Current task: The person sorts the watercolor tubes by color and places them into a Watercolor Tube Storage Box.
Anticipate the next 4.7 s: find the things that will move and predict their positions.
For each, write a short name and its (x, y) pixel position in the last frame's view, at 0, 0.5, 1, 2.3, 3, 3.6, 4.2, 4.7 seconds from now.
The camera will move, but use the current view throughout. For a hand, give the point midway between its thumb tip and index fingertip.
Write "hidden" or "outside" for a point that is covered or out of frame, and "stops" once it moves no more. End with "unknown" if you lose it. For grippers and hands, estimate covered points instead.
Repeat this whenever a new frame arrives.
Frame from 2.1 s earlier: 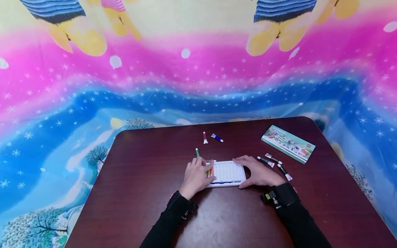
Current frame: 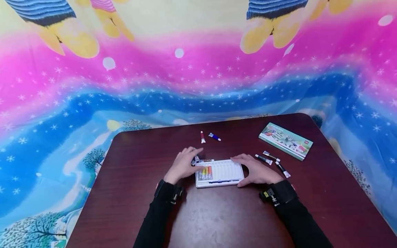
red watercolor tube: (202, 137) (202, 137) hidden (211, 151) (213, 170) stops
left hand: (204, 158) (207, 139) (200, 143) (214, 151) (216, 169) (216, 170) (214, 168) (203, 175)

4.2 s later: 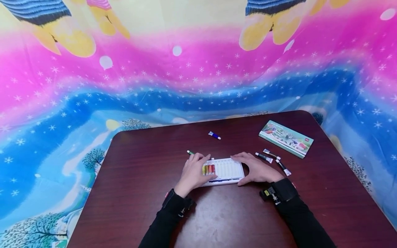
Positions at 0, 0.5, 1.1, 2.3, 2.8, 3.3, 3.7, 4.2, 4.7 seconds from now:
bright blue watercolor tube: (215, 136) (215, 136) (215, 136) (215, 136) (214, 136) (227, 142) (236, 139) (242, 144) (241, 144)
left hand: (214, 167) (203, 175) stops

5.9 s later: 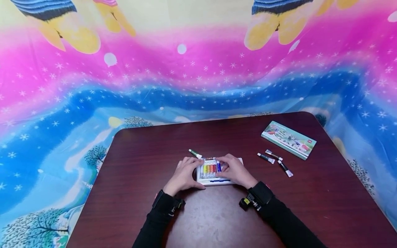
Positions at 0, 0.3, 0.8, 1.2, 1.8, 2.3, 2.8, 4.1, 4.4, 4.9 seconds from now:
dark navy watercolor tube: hidden hidden hidden hidden hidden hidden (192, 166) (189, 161) (190, 158) (183, 156)
left hand: (206, 174) (206, 174) (205, 174) (205, 174) (205, 174) (205, 175) (198, 166) (191, 160) (186, 152) (182, 148)
right hand: (216, 167) (217, 168) (218, 170) (218, 170) (223, 170) (229, 171) stops

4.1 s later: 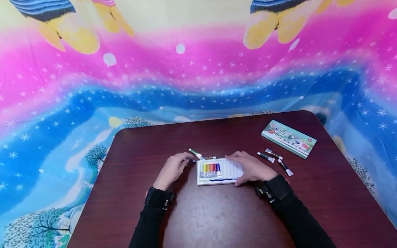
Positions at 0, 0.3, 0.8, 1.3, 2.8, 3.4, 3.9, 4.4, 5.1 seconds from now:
dark navy watercolor tube: (189, 161) (189, 157) (183, 156) (206, 163) (226, 154) (223, 167) stops
left hand: (191, 160) (186, 151) (182, 147) (203, 158) (206, 174) stops
right hand: (229, 171) (230, 171) (230, 171) (222, 165) (226, 156) (221, 167) (221, 168) (221, 169) (222, 171)

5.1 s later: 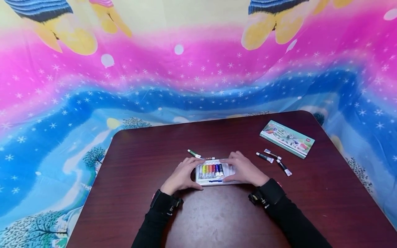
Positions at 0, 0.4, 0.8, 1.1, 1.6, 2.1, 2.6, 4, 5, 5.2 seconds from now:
dark green watercolor tube: (265, 158) (265, 158) (265, 158) (265, 158) (265, 158) (262, 159) (260, 158) (253, 138) (217, 165) (218, 164)
right hand: (221, 171) (223, 172) (224, 172) (227, 169) (253, 155) (260, 157) (259, 158) (251, 140) (220, 163) (216, 164)

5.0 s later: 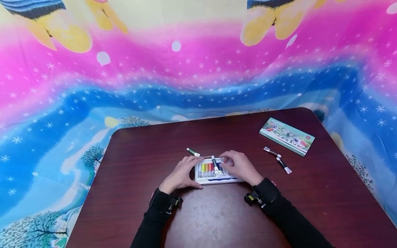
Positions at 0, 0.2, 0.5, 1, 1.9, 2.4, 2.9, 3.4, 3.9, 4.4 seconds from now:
dark green watercolor tube: (216, 164) (217, 163) (218, 161) (229, 151) (224, 167) stops
left hand: (204, 172) (205, 173) (205, 173) (204, 172) (204, 172) (204, 172) (204, 172) (199, 158) (192, 152) (189, 153)
right hand: (219, 162) (215, 162) (214, 160) (226, 152) (224, 167) stops

